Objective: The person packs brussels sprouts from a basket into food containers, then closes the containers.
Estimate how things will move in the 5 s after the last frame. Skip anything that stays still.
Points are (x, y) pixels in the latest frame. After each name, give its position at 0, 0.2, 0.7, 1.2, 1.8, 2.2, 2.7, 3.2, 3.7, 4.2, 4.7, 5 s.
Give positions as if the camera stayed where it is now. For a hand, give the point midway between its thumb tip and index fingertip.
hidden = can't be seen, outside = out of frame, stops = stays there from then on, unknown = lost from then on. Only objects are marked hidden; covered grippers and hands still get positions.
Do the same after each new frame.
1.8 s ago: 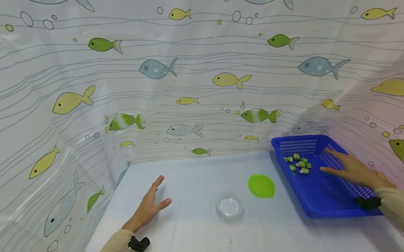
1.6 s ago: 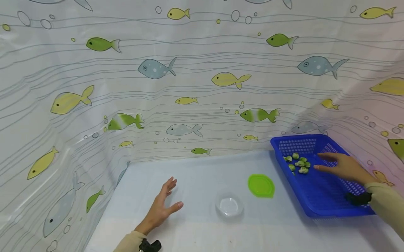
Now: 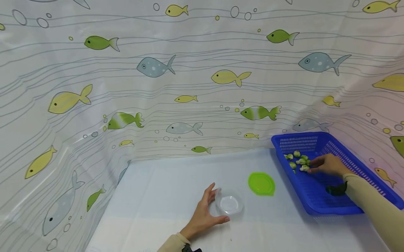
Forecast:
brussels sprout: (305, 168) (305, 168) (304, 168) (304, 168) (304, 168) (303, 167) (300, 163) (294, 157) (282, 153) (268, 157) (255, 164) (248, 170)
right hand: (307, 169) (308, 169) (304, 170) (302, 171) (302, 171) (300, 169) (297, 163) (292, 156) (280, 153) (265, 158) (252, 165) (244, 171)

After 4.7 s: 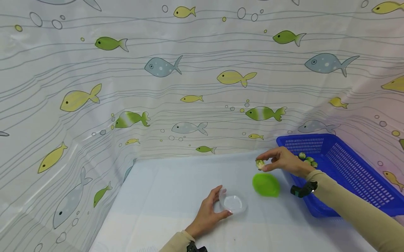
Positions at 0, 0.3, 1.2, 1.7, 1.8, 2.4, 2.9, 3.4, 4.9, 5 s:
brussels sprout: (260, 164) (252, 170) (237, 185) (234, 191) (233, 192) (230, 195) (227, 199) stops
right hand: (257, 165) (248, 171) (233, 186) (229, 192) (229, 193) (225, 196) (222, 199) stops

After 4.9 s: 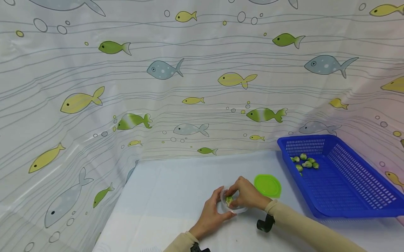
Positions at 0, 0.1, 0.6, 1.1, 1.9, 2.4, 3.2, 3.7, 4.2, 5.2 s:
right hand: (224, 202) (224, 202) (227, 198) (245, 178) (301, 153) (311, 161) (315, 168) stops

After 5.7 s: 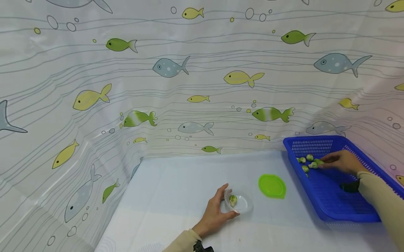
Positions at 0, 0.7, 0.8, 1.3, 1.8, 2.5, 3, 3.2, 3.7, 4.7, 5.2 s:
brussels sprout: (320, 164) (312, 150) (309, 150) (292, 152) (273, 160) (246, 178) (240, 188) (240, 190) (238, 195) stops
right hand: (318, 165) (310, 151) (308, 150) (291, 153) (270, 162) (243, 179) (236, 190) (235, 192) (234, 197) (235, 200) (235, 200)

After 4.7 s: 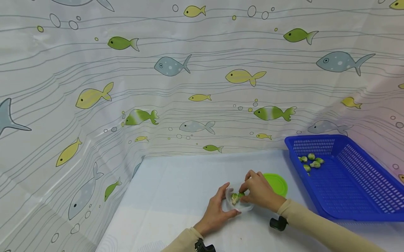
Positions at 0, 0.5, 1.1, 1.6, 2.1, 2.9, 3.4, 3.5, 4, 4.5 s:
right hand: (237, 198) (236, 199) (237, 199) (236, 198) (238, 194) (284, 158) (302, 165) (304, 167) (305, 176) (306, 176)

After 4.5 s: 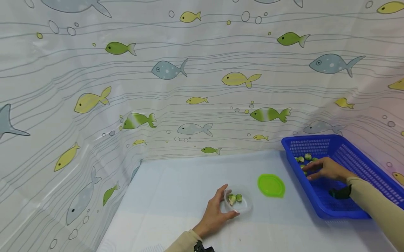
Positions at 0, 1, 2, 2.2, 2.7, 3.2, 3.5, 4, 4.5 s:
brussels sprout: (306, 174) (306, 173) (304, 166) (303, 163) (298, 156) (287, 157) (277, 161) (261, 170) (248, 182)
right hand: (303, 176) (303, 177) (303, 168) (302, 164) (298, 157) (285, 158) (275, 162) (259, 171) (246, 183)

